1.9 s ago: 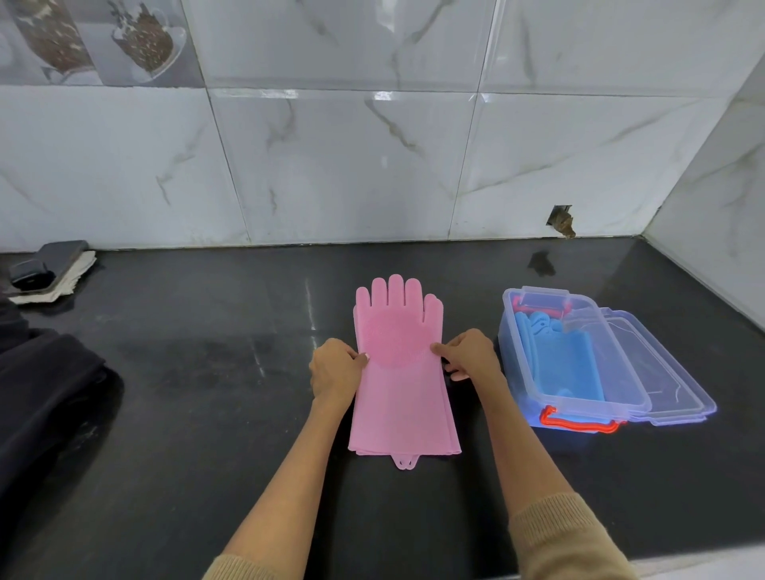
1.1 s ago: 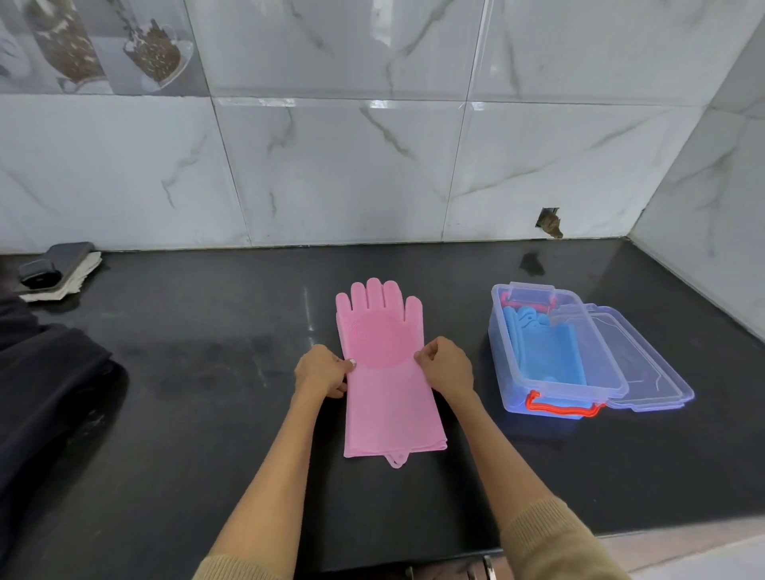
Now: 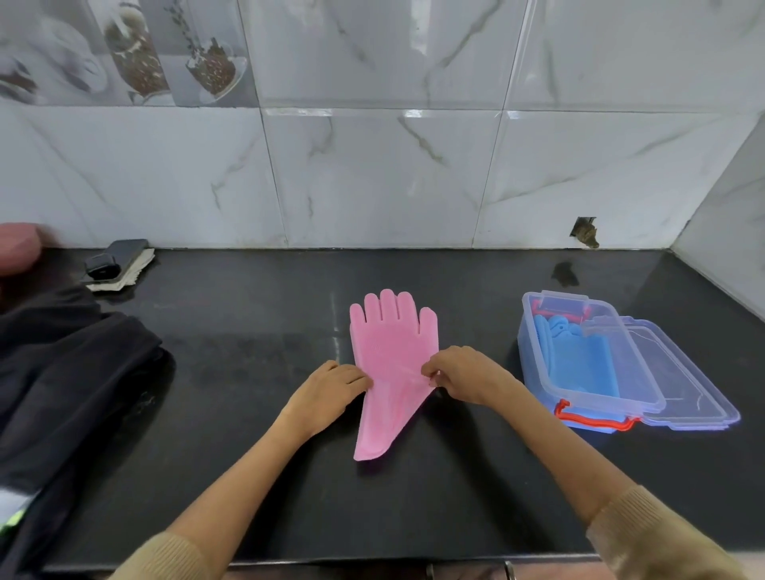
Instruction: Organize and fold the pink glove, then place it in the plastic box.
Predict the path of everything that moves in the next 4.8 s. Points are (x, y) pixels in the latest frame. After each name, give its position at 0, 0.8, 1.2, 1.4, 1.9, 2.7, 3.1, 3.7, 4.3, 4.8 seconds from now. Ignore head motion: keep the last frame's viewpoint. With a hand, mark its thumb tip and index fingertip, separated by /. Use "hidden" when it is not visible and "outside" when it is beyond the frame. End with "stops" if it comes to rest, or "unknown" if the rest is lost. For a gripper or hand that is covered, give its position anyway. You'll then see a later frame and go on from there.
pink rubber gloves: (393, 365) (387, 327) (382, 325) (381, 327) (390, 336) (390, 352) (389, 350) (394, 348) (350, 356) (527, 309)
left hand: (332, 423)/(360, 404) (353, 340)/(348, 351) (352, 325)/(340, 321) (356, 320)/(348, 336) (369, 371)/(362, 371) (362, 351)/(355, 362) (358, 334)/(346, 350) (367, 339)/(344, 351) (335, 341)/(327, 357) (507, 293)/(499, 297)
right hand: (434, 379)/(420, 372) (421, 316)/(416, 313) (419, 314)/(413, 307) (405, 313)/(419, 321) (425, 363)/(421, 354) (419, 337)/(424, 339) (419, 333)/(429, 339) (422, 333)/(430, 348) (372, 337)/(381, 339) (565, 289)/(574, 293)

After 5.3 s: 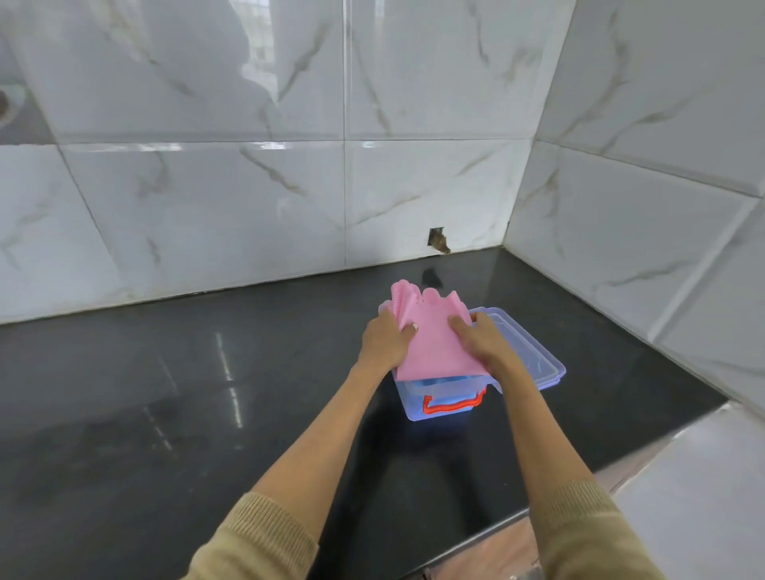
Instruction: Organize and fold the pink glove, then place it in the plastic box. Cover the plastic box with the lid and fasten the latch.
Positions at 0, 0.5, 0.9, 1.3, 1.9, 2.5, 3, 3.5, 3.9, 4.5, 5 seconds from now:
pink rubber gloves: (432, 336) (271, 345) (212, 360) (206, 365) (217, 407) (200, 353) (250, 396) (247, 365) stops
clear plastic box with red latches: (439, 380) (289, 392) (226, 399) (254, 380) stops
clear plastic lid: (522, 348) (522, 348) (522, 348) (522, 348) (522, 348) (522, 348) (522, 348) (522, 348) (511, 347) (278, 234) (235, 351)
left hand: (413, 321)/(397, 312) (245, 339)/(226, 342) (171, 361)/(136, 344) (149, 359)/(132, 348) (191, 355)/(160, 318) (217, 382)/(193, 339) (242, 357)/(233, 327) (401, 335)/(397, 306) (462, 373)/(458, 345) (263, 282)/(246, 271) (191, 353)/(198, 333)
right hand: (451, 315)/(459, 320) (292, 325)/(306, 325) (240, 316)/(250, 339) (239, 335)/(244, 326) (187, 345)/(173, 306) (214, 375)/(203, 342) (232, 351)/(226, 325) (448, 335)/(453, 336) (491, 370)/(490, 372) (314, 240)/(312, 244) (284, 303)/(283, 300)

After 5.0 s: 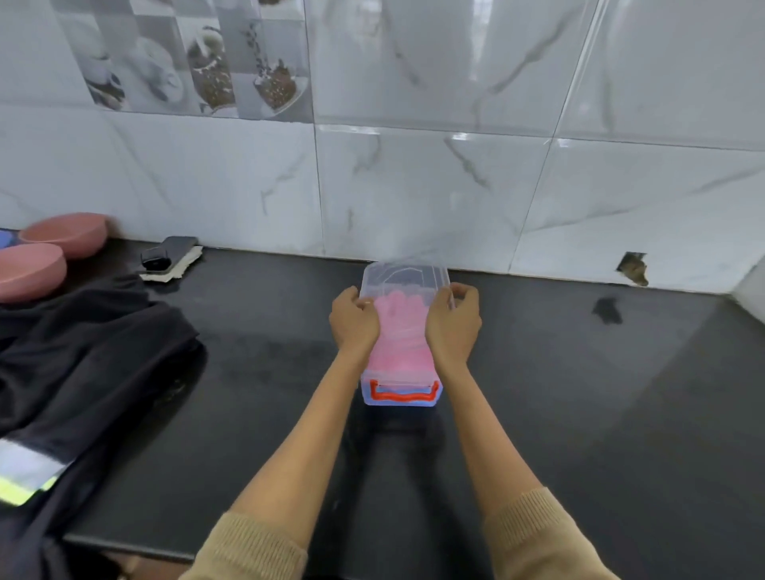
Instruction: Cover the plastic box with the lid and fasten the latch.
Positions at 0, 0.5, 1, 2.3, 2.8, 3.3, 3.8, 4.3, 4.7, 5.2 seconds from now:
clear plastic lid: (404, 318) (402, 331) (402, 332) (404, 342) (401, 341) stops
left hand: (364, 309)/(374, 294) (360, 334)/(368, 334) (364, 330)/(363, 326) (385, 271)/(380, 292) (384, 279)/(379, 282) (379, 272)/(379, 275) (383, 386)/(372, 356) (384, 381)/(370, 362) (377, 375)/(372, 367) (359, 317)/(331, 283)
right hand: (451, 289)/(450, 286) (449, 337)/(452, 327) (440, 328)/(436, 321) (420, 275)/(427, 299) (420, 276)/(416, 279) (429, 294)/(409, 289) (416, 388)/(414, 359) (421, 391)/(423, 355) (424, 390)/(420, 369) (427, 344)/(427, 329)

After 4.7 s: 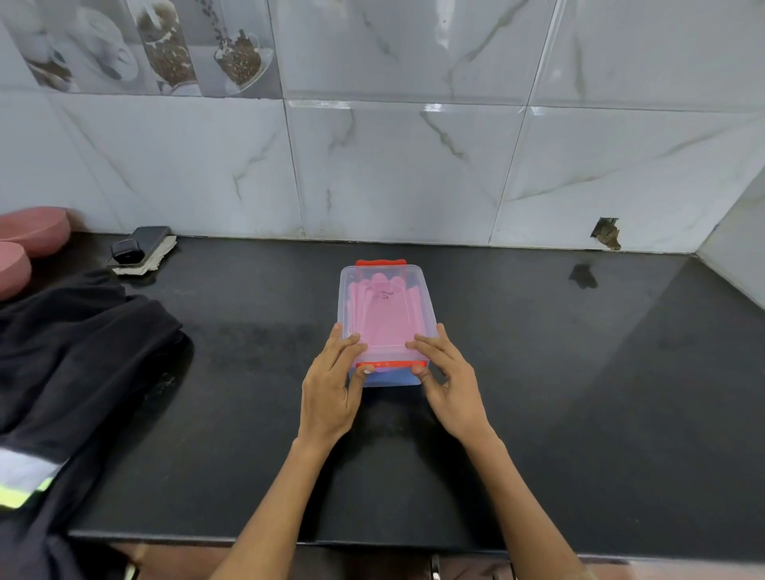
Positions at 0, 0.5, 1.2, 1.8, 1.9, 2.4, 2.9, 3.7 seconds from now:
pink rubber gloves: (386, 316) (386, 316) (396, 313) (407, 298) (405, 300) (400, 301) (457, 307) (647, 346)
clear plastic box with red latches: (387, 329) (387, 331) (398, 328) (408, 322) (406, 323) (402, 323) (455, 329) (636, 359)
clear plastic lid: (386, 315) (385, 316) (396, 308) (407, 299) (406, 300) (403, 299) (459, 305) (644, 344)
left hand: (367, 352)/(361, 345) (345, 297)/(316, 265) (369, 283)/(355, 260) (357, 289)/(330, 281) (351, 283)/(326, 274) (359, 304)/(360, 284) (414, 306)/(410, 286) (618, 343)/(581, 300)
right hand: (414, 363)/(408, 344) (414, 319)/(413, 305) (397, 286)/(396, 267) (446, 263)/(469, 245) (454, 275)/(469, 267) (453, 296)/(457, 280) (512, 311)/(520, 291) (684, 384)/(750, 403)

